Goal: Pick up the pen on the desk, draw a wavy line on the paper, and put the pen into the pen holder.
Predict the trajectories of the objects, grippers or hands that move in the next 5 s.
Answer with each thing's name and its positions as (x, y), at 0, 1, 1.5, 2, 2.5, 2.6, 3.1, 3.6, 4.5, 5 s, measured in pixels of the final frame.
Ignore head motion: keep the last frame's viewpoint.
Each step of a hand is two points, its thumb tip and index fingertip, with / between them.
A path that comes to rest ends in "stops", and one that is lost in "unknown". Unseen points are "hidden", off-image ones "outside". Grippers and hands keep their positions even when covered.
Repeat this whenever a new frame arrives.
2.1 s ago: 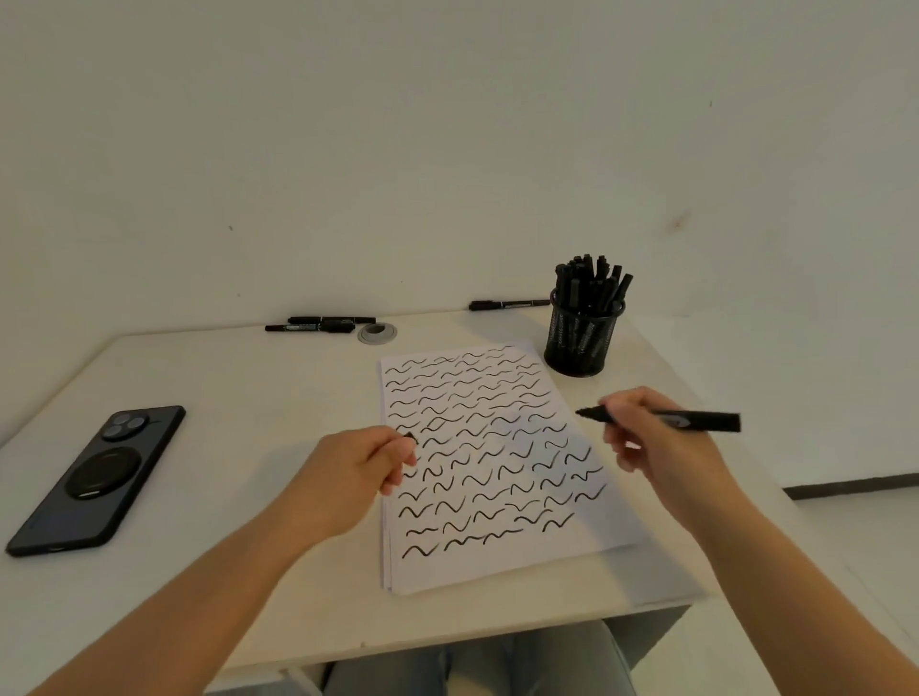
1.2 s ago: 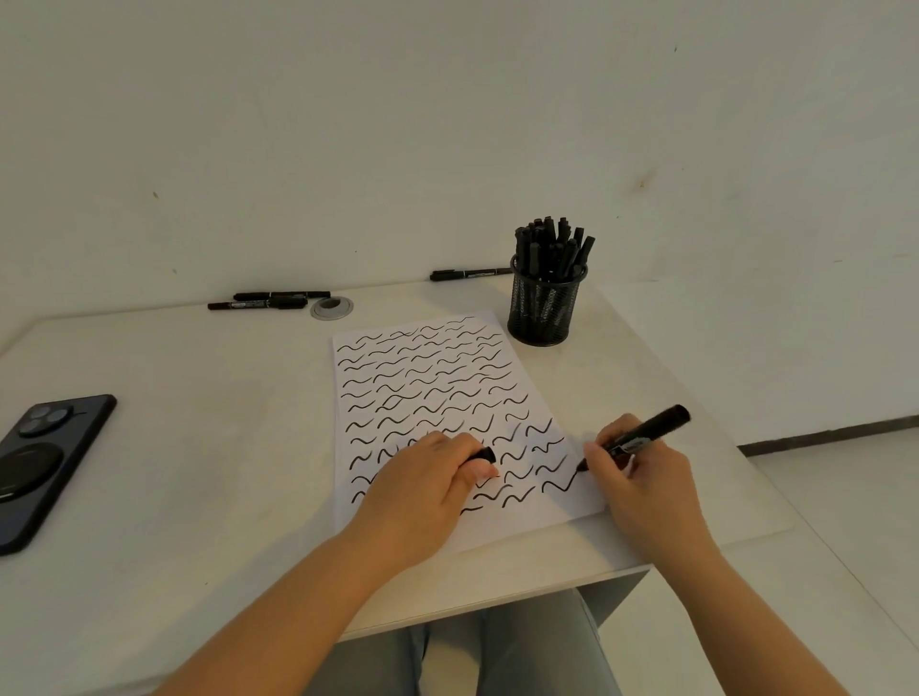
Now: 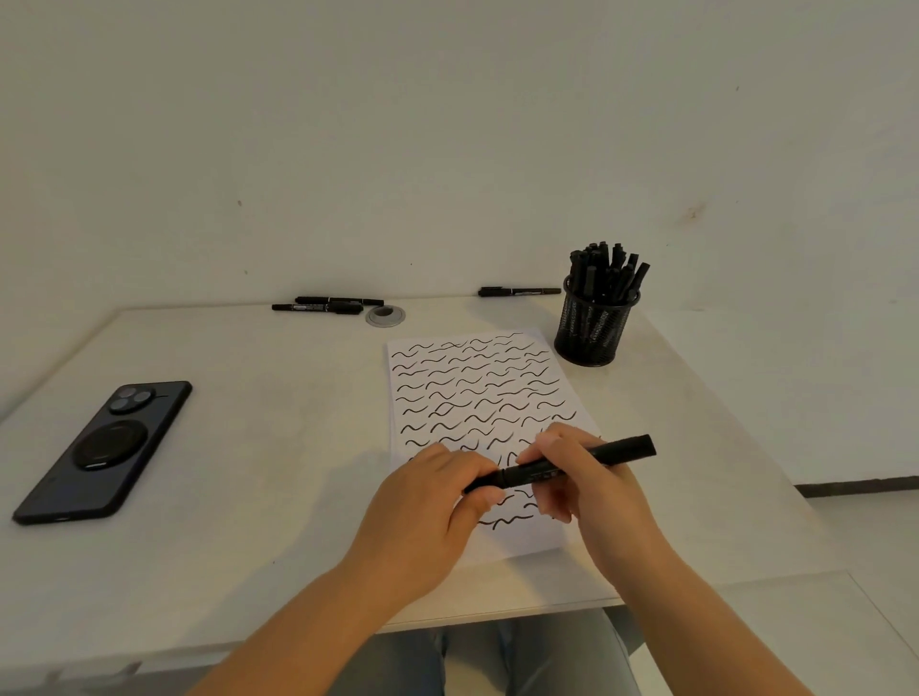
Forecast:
black marker pen: (560, 465) (526, 459) (468, 415) (552, 318) (643, 249) (641, 248) (617, 267) hidden hidden hidden
black marker pen: (518, 291) (518, 291) (518, 291) (518, 291) (525, 285) (525, 288) (526, 299) (516, 270) (497, 442) (530, 458)
left hand: (505, 481)/(507, 478) (456, 489)/(459, 515) (423, 408)/(427, 417) (550, 305)/(539, 301) (501, 288)/(497, 279) (502, 291)/(498, 280) (507, 298)/(500, 293) (493, 277)/(482, 278) (457, 466)/(460, 457) (421, 486)/(409, 476)
right hand: (528, 433)/(523, 468) (486, 439)/(485, 476) (508, 418)/(501, 416) (538, 333)/(542, 317) (634, 247)/(661, 207) (626, 256)/(661, 202) (602, 283)/(617, 233) (605, 285)/(615, 251) (486, 426)/(465, 451) (521, 432)/(496, 455)

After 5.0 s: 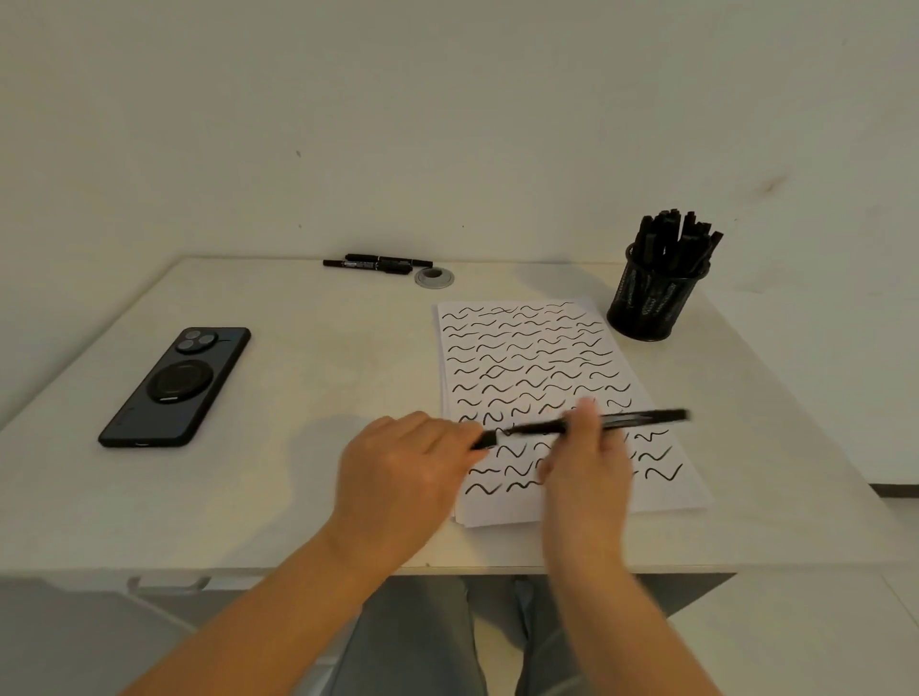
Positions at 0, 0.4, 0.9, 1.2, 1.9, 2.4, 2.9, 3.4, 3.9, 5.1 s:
black marker pen: (592, 423) (560, 468) (602, 468) (604, 441) (510, 437) (484, 430) (474, 427) (503, 372) (635, 245) (677, 221)
left hand: (483, 441)/(468, 431) (468, 456)/(470, 456) (467, 456)/(470, 454) (466, 468)/(469, 460) (452, 448)/(459, 462) (422, 428)/(430, 460) (406, 412)/(410, 445) (491, 325)/(484, 329) (415, 274)/(416, 263) (390, 271)/(401, 268)
right hand: (585, 397)/(557, 417) (530, 448)/(518, 460) (566, 454)/(556, 479) (582, 427)/(574, 436) (498, 429)/(494, 434) (448, 434)/(454, 433) (449, 428)/(446, 427) (480, 367)/(479, 361) (629, 229)/(662, 185) (663, 227)/(683, 168)

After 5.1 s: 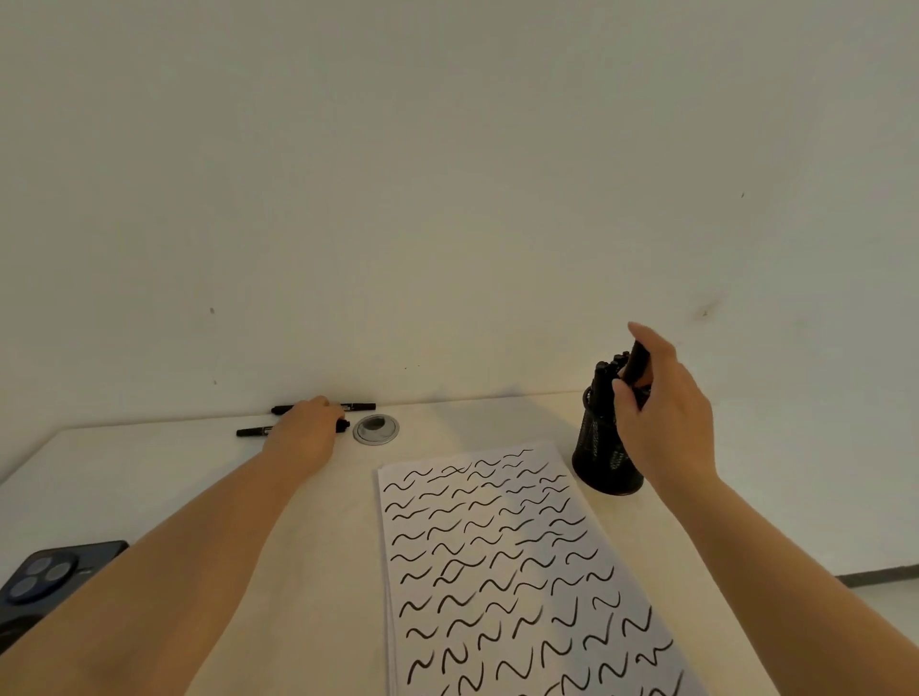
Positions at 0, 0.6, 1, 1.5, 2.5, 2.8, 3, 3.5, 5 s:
black marker pen: (292, 429) (380, 376) (459, 436) outside outside outside outside outside outside
left hand: (323, 424)/(337, 416) (384, 372)/(382, 361) (445, 384)/(447, 369) (480, 565)/(483, 554) outside outside outside outside outside
right hand: (618, 380)/(630, 324) (614, 413)/(617, 378) (586, 458)/(587, 417) (568, 564)/(533, 550) outside outside outside outside outside

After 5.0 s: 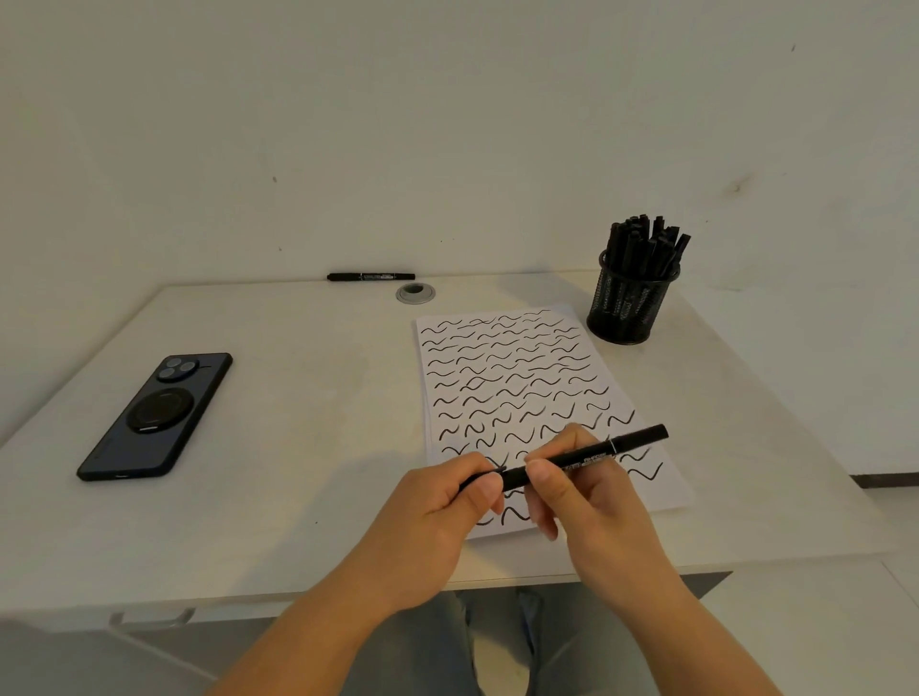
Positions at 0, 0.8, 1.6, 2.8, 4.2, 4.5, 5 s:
black marker pen: (567, 459) (561, 315) (641, 222) hidden hidden hidden hidden
black marker pen: (372, 276) (372, 276) (369, 275) (518, 370) (632, 474) (657, 469) (663, 473)
left hand: (504, 464)/(508, 512) (525, 334)/(515, 333) (392, 274)/(389, 273) (526, 383)/(534, 372) (503, 479)/(510, 480) (505, 479)/(509, 478) (522, 496)/(515, 481)
right hand: (531, 461)/(524, 473) (554, 333)/(554, 304) (632, 236)/(661, 166) (536, 355)/(528, 365) (596, 463)/(593, 484) (620, 457)/(621, 487) (632, 452)/(626, 464)

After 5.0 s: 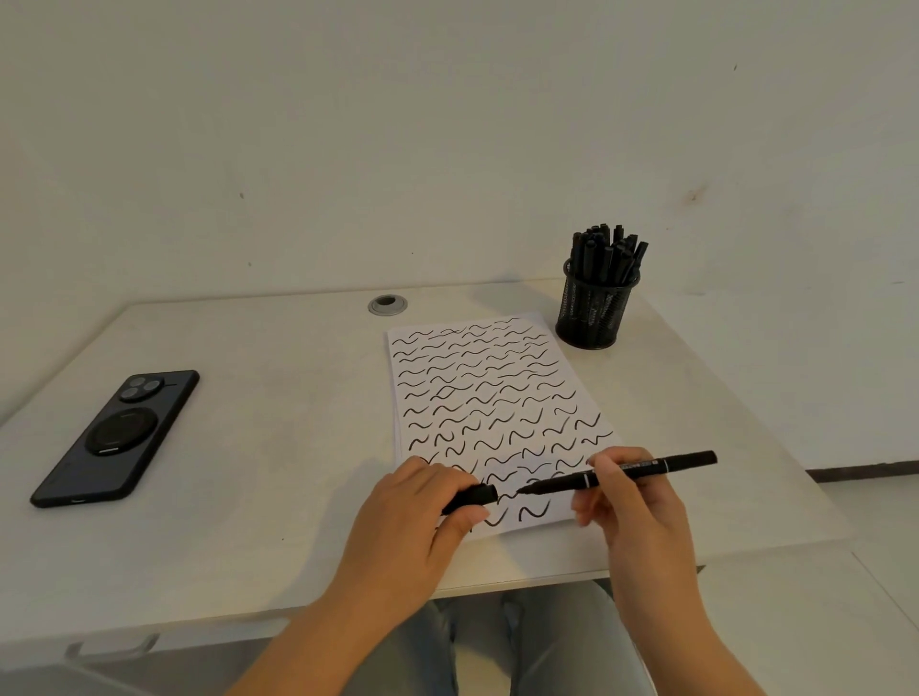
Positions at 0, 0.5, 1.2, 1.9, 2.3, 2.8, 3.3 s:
black marker pen: (617, 474) (571, 490) (557, 479) (547, 410) (699, 227) (665, 240) (636, 250)
left hand: (488, 503)/(484, 488) (500, 515)/(494, 501) (505, 502)/(508, 514) (550, 408)/(525, 408) (561, 324)/(553, 310) (612, 311)/(573, 253) (613, 311)/(578, 254)
right hand: (595, 455)/(588, 467) (567, 466)/(561, 483) (531, 478)/(516, 488) (548, 403)/(547, 397) (690, 225)/(699, 213) (647, 242)/(689, 190) (630, 260)/(626, 227)

